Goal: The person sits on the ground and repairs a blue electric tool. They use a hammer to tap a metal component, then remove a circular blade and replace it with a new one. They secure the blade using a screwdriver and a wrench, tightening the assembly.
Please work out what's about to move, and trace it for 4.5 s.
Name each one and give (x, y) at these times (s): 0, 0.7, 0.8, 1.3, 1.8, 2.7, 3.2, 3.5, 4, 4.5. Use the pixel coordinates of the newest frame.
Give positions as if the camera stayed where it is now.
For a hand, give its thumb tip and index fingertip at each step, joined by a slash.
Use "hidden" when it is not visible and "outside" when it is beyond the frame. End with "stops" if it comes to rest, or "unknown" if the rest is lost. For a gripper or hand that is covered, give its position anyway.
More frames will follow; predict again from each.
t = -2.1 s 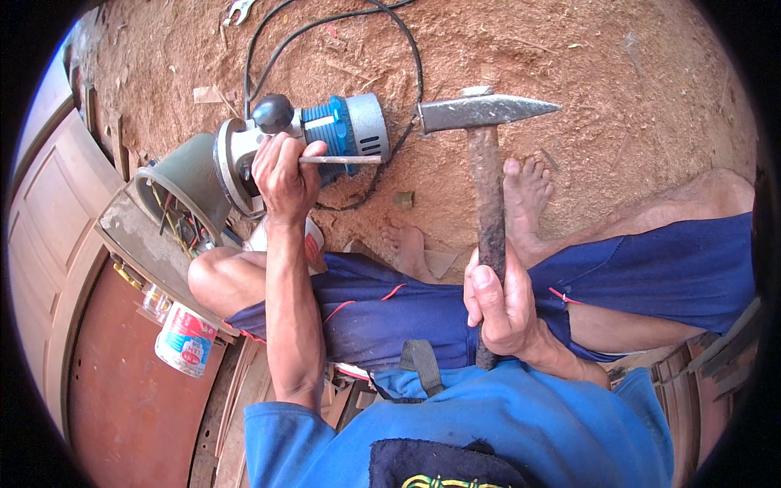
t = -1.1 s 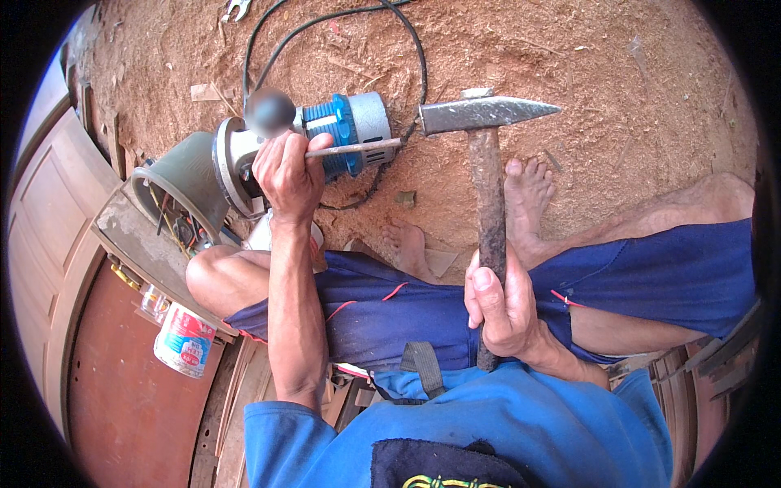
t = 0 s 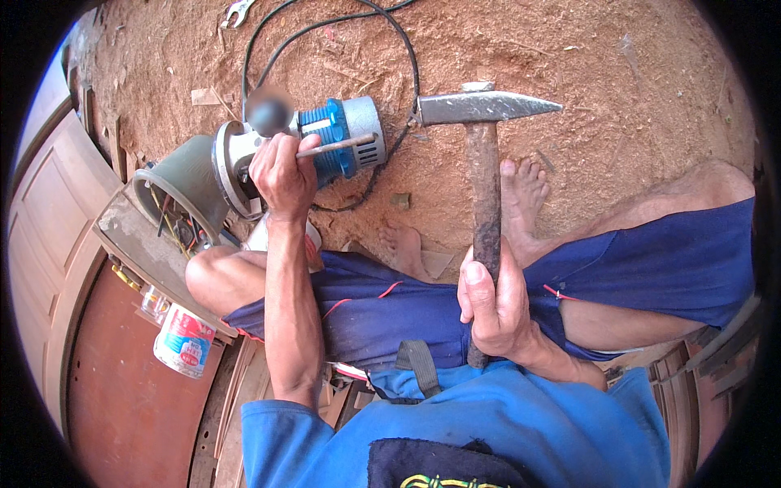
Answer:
wooden-handled hammer: (486, 187) (481, 192) (478, 194) (447, 211) (463, 224) (456, 226) (454, 209) (529, 221) (485, 218) (496, 224)
right hand: (464, 268)/(463, 263) (467, 267)/(461, 271) (465, 269)/(458, 273) (436, 284)/(429, 277) (447, 292)/(441, 294) (442, 298)/(434, 297) (433, 289)/(435, 267) (473, 298)/(464, 286) (439, 292)/(434, 281) (456, 295)/(445, 290)

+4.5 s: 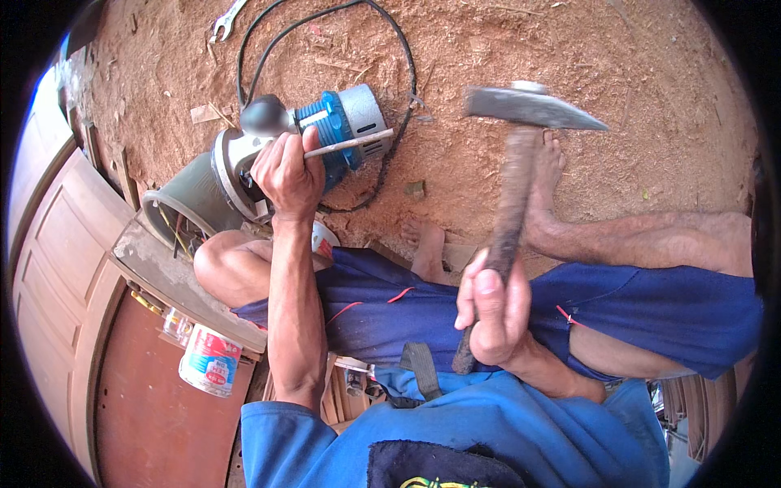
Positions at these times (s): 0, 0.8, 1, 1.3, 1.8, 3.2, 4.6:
wooden-handled hammer: (515, 189) (459, 229) (514, 234) (476, 229) (518, 241) (436, 238) (510, 230)
thin metal rod: (314, 154) (323, 165) (322, 165) (320, 163) (322, 170) (315, 164) (363, 204)
left hand: (315, 125)/(299, 155) (326, 137)/(307, 167) (324, 136)/(307, 165) (322, 135)/(305, 164) (324, 138)/(305, 170) (315, 134)/(302, 162) (310, 193)/(351, 220)
right hand: (483, 274)/(471, 271) (445, 297)/(441, 290) (472, 302)/(460, 295) (447, 298)/(449, 289) (476, 304)/(467, 299) (435, 297)/(439, 278) (446, 271)/(470, 263)

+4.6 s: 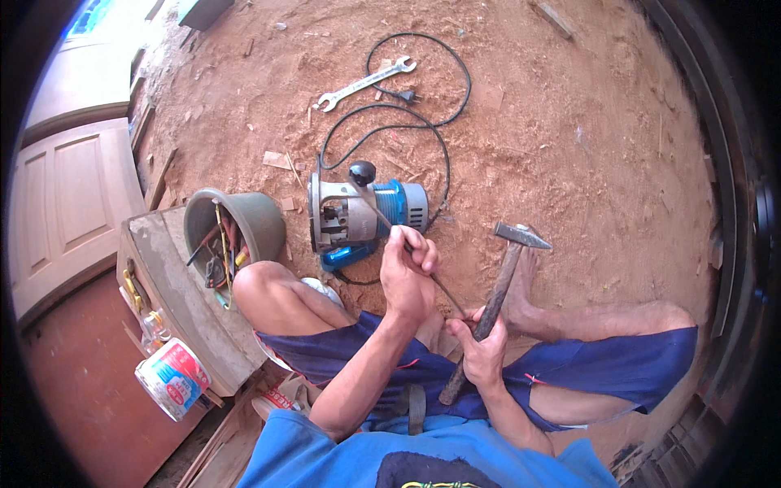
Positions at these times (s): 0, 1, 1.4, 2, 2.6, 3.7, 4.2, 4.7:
wooden-handled hammer: (502, 290) (572, 278) (580, 286) (555, 273) (549, 269) (543, 268) (475, 264) (483, 275)
thin metal rod: (411, 250) (436, 265) (418, 256) (413, 220) (396, 217) stops
left hand: (391, 224)/(412, 249) (401, 231)/(417, 239) (427, 265)/(415, 274) (432, 228)/(427, 219) (415, 219)/(404, 214) (411, 222)/(398, 215) (414, 221)/(393, 216) (411, 218)/(390, 215)
right hand: (452, 322)/(471, 317) (485, 310)/(517, 308) (497, 298)/(527, 301) (483, 302)/(510, 296) (478, 306)/(503, 301) (476, 300)/(500, 298) (479, 300)/(459, 294) (476, 310)/(463, 305)

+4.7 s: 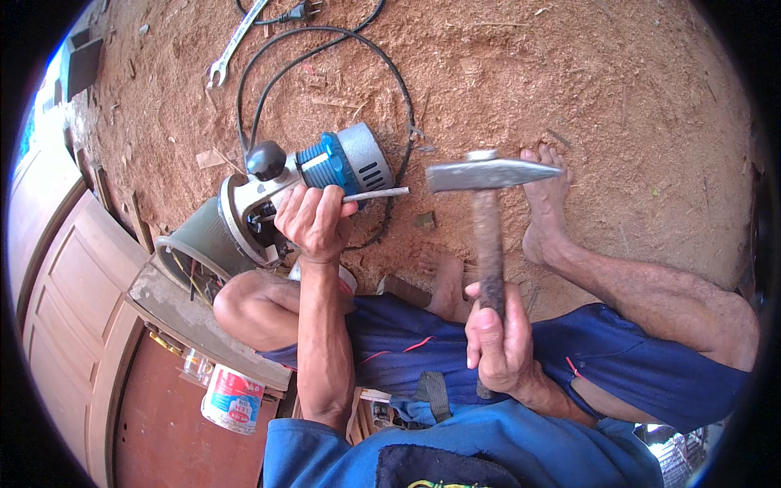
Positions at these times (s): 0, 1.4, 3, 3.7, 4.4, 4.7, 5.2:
wooden-handled hammer: (489, 244) (492, 247) (504, 217) (467, 235) (503, 219) (515, 222) (515, 235)
thin metal rod: (334, 201) (330, 194) (323, 188) (319, 191) (316, 187) (302, 190) (316, 191)
left hand: (358, 194)/(334, 191) (352, 187)/(332, 182) (347, 181)/(323, 181) (345, 181)/(321, 184) (330, 177)/(311, 180) (314, 178)/(304, 183) (333, 184)/(314, 180)
right hand: (484, 312)/(469, 290) (478, 312)/(469, 303) (489, 294)/(479, 282) (466, 300)/(467, 283) (500, 299)/(484, 278) (484, 290)/(482, 285) (485, 302)/(481, 298)

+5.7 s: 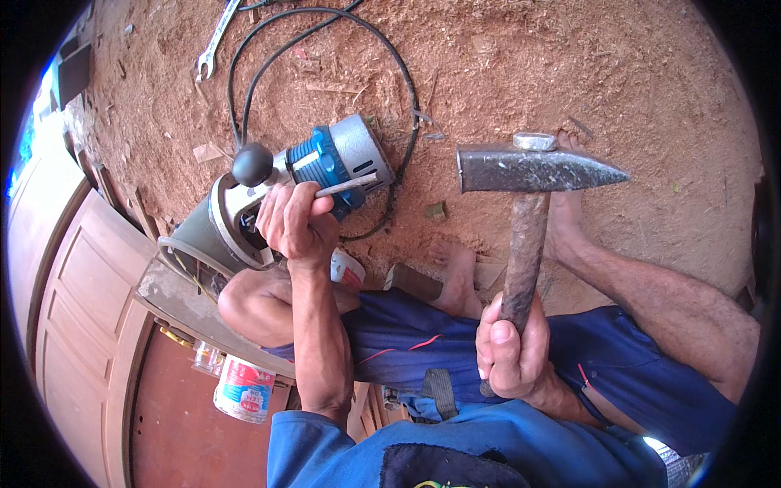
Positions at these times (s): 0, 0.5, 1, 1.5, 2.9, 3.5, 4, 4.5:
wooden-handled hammer: (525, 248) (519, 249) (430, 267) (505, 231) (603, 279) (500, 180) (520, 139) (522, 132)
thin metal rod: (315, 195) (317, 193) (316, 194) (317, 195) (419, 277) (483, 251) (451, 240) (451, 240)
left hand: (330, 192)/(311, 181) (335, 188)/(312, 182) (339, 187)/(315, 186) (338, 186)/(312, 185) (452, 313)/(472, 297) (270, 205)/(261, 183) (272, 194)/(263, 175) (263, 188)/(263, 176)
right hand: (490, 322)/(486, 317) (488, 326)/(482, 318) (440, 337)/(451, 314) (470, 309)/(470, 299) (542, 294)/(569, 274) (507, 162)/(530, 155) (517, 124)/(544, 112) (523, 125)/(548, 112)

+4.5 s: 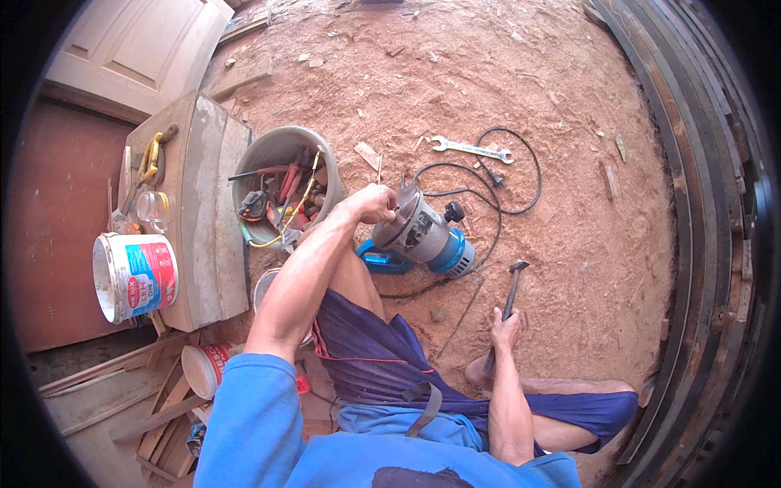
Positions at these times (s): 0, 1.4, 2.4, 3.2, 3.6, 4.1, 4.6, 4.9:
wooden-handled hammer: (509, 303) (486, 320) stops
blue and silver electric router: (423, 235) (426, 240) (474, 261) (482, 263) stops
small blue router bit: hidden (379, 178) (423, 226) (412, 277) (405, 287) (401, 288) (403, 292) (405, 294)
left hand: (392, 214)/(389, 208) (376, 174)/(375, 174) (415, 218)/(422, 223) (385, 278)/(415, 252) (382, 295)/(407, 263) (379, 296)/(401, 266) unknown
right hand: (496, 310)/(508, 312) (449, 240)/(449, 243) (505, 270)/(519, 256) (487, 255)/(506, 223) stops

